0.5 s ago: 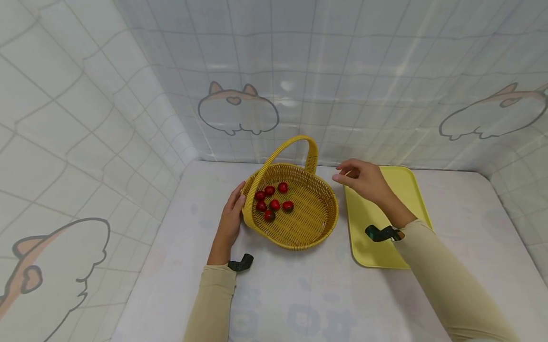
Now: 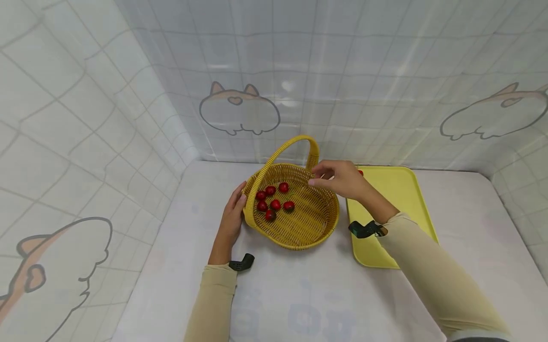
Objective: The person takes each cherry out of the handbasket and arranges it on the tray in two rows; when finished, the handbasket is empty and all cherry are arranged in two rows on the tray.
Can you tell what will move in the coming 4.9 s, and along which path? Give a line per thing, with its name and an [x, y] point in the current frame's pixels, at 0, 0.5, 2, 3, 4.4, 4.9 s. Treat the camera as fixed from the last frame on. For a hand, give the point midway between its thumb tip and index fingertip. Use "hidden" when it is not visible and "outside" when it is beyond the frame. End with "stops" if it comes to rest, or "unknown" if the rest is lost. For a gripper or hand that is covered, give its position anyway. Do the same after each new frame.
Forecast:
red cherry: [289, 206] [289, 206] [288, 205] [290, 204] [292, 198] [302, 190]
right hand: [304, 179] [284, 182] [279, 206] [282, 208] [281, 199] [290, 192]

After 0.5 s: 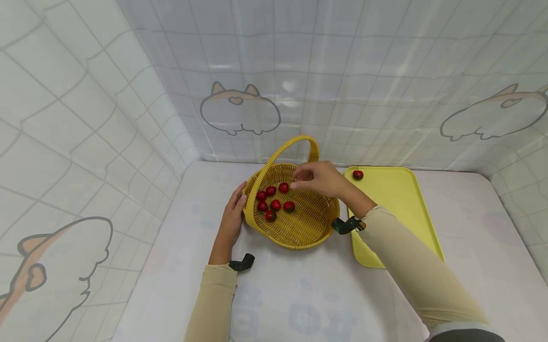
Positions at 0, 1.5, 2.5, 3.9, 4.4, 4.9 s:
red cherry: [289, 206] [288, 205] [290, 204] [292, 198] [302, 190] [316, 184]
right hand: [284, 182] [279, 206] [282, 208] [282, 199] [291, 192] [305, 187]

